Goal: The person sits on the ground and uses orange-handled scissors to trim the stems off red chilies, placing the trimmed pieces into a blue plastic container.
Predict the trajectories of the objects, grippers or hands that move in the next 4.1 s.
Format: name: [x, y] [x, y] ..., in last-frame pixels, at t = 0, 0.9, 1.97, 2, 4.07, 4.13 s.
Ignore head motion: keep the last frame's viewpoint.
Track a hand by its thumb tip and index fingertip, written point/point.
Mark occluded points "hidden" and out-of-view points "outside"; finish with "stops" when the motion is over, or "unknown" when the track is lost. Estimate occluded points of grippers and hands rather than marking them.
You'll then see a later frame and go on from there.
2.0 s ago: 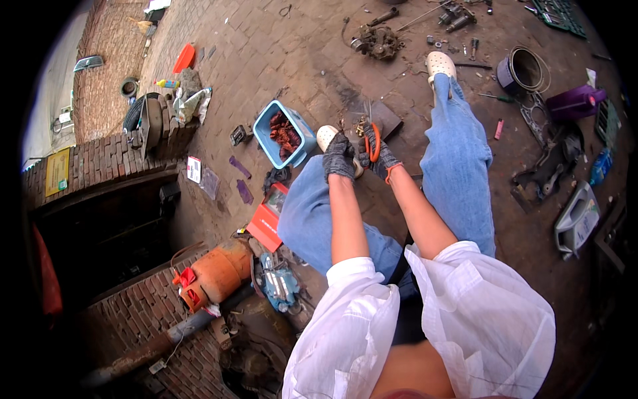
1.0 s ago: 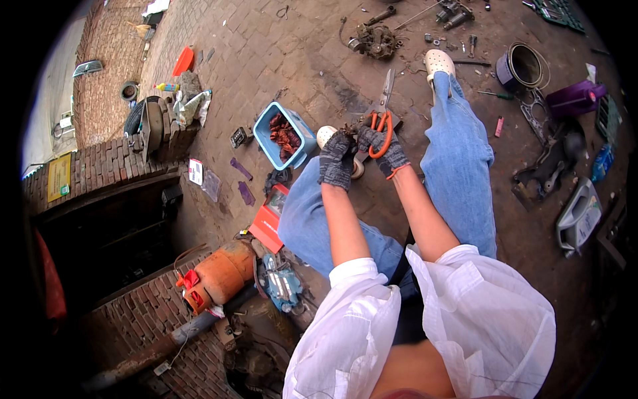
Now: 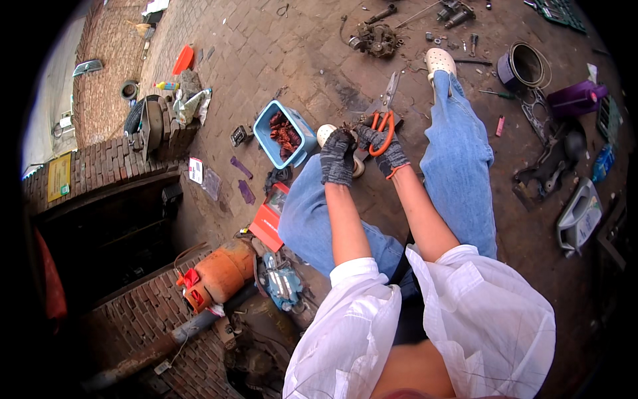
orange-handled scissors: [385, 117] [376, 119] [358, 143] [362, 141] [382, 122] [384, 120]
left hand: [342, 137]/[341, 131] [348, 148]/[348, 144] [337, 129]/[338, 130] [337, 128]/[339, 130] [341, 139]/[343, 143] [344, 142]/[346, 146]
right hand: [366, 129]/[365, 125] [360, 132]/[361, 125] [360, 144]/[352, 148] [360, 144]/[353, 148] [371, 123]/[365, 129] [372, 122]/[365, 128]

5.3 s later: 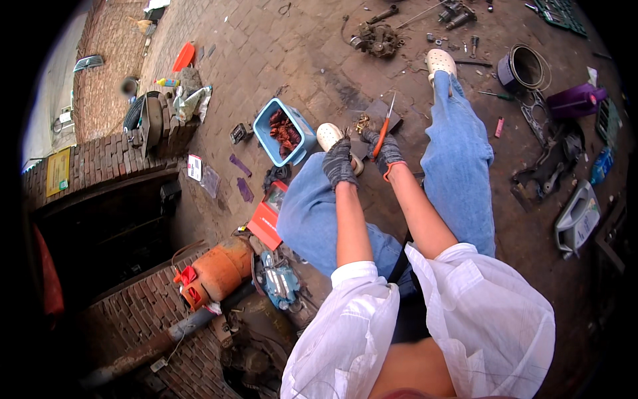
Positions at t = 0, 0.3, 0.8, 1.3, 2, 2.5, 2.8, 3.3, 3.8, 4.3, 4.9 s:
orange-handled scissors: [385, 126] [385, 125] [376, 125] [386, 129] [377, 121] [383, 121] [369, 136] [360, 146] stops
left hand: [346, 140]/[347, 142] [355, 144]/[353, 141] [348, 137]/[346, 135] [350, 141]/[350, 137] [347, 143]/[346, 141] [361, 139]/[358, 136] [339, 132]/[342, 136] [345, 129]/[345, 133] [346, 133]/[342, 132] [341, 134]/[336, 134] [346, 133]/[343, 130]
right hand: [367, 128]/[365, 131] [366, 130]/[366, 132] [366, 132]/[366, 132] [368, 131]/[367, 129] [370, 127]/[370, 122] [377, 130]/[392, 123] [370, 137]/[367, 143] [368, 143]/[359, 151] [369, 139]/[359, 145] [367, 139]/[357, 144] [365, 142]/[358, 146]

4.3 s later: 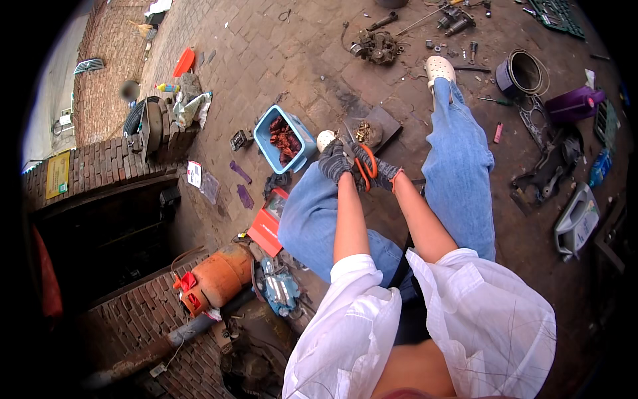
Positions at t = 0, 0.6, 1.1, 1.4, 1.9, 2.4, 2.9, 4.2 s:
orange-handled scissors: [360, 154] [362, 153] [362, 147] [361, 149] [362, 150] [382, 118] [384, 112] [386, 119]
small dark reddish-brown stringy bundle: [340, 139] [347, 136] [350, 134] [350, 136] [349, 137] [354, 138] [359, 134] [358, 132]
left hand: [341, 142]/[336, 141] [346, 140]/[342, 138] [348, 139]/[346, 137] [350, 142]/[347, 141] [351, 144]/[348, 145] [349, 145]/[349, 150] [353, 147]/[351, 144] [354, 141]/[352, 139]
right hand: [367, 147]/[357, 152] [365, 150]/[357, 154] [361, 153]/[356, 156] [357, 159]/[354, 161] [357, 157]/[355, 158] [359, 135]/[366, 129] [366, 132]/[374, 124] [364, 135]/[372, 128]

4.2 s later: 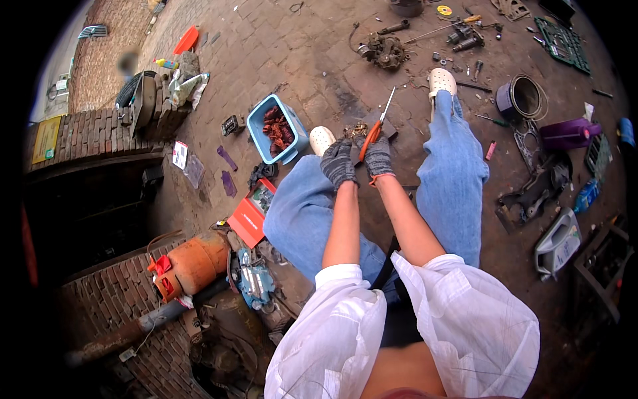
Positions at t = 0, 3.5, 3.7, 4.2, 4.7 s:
orange-handled scissors: [379, 125] [359, 143] [372, 131] [376, 127] [367, 129]
small dark reddish-brown stringy bundle: [350, 135] [333, 146] [341, 146] [342, 145] [337, 148]
left hand: [346, 142]/[344, 140] [330, 144]/[329, 151] [336, 149]/[335, 153] [335, 150]/[335, 159] [332, 155]/[335, 159]
right hand: [355, 138]/[364, 132] [350, 150]/[350, 152] [349, 140]/[352, 137] [350, 143]/[357, 138] [346, 147]/[352, 136]

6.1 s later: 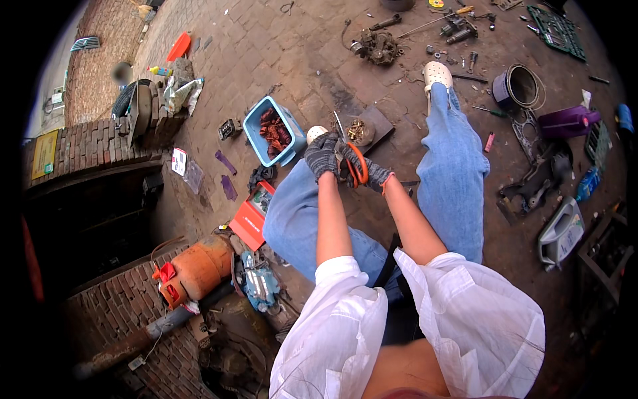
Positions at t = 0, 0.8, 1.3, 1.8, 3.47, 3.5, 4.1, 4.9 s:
orange-handled scissors: [349, 152] [350, 152] [352, 145] [370, 132] [352, 146] [351, 147] [352, 143] [380, 120]
small dark reddish-brown stringy bundle: [336, 136] [337, 134] [345, 137] [342, 138] [342, 134] [341, 134] [344, 136] [356, 136]
left hand: [334, 138]/[332, 135] [334, 140]/[332, 135] [345, 138]/[344, 136] [338, 135]/[340, 136] [339, 129]/[342, 132] [339, 129]/[342, 132] [342, 135]/[343, 137] [352, 144]/[351, 141]
right hand: [351, 149]/[346, 155] [346, 150]/[344, 154] [343, 153]/[343, 156] [354, 142]/[360, 140] [355, 145]/[354, 152] [354, 145]/[353, 152] [350, 147]/[349, 152] [367, 129]/[369, 131]

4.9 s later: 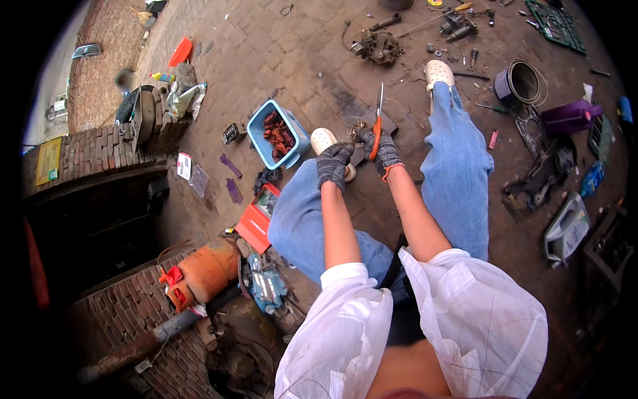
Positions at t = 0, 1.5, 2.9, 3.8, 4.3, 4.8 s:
orange-handled scissors: [378, 122] [380, 130] [350, 152] [353, 151] [360, 147] [358, 150]
small dark reddish-brown stringy bundle: [355, 140] [350, 141] [340, 140] [345, 145] stops
left hand: [351, 148]/[350, 145] [342, 147]/[342, 146] [338, 137]/[337, 139] [344, 145]/[342, 146] stops
right hand: [365, 132]/[368, 134] [356, 142]/[364, 137] [350, 153]/[345, 155] [349, 153]/[343, 157] [355, 153]/[351, 159] [357, 150]/[353, 159]

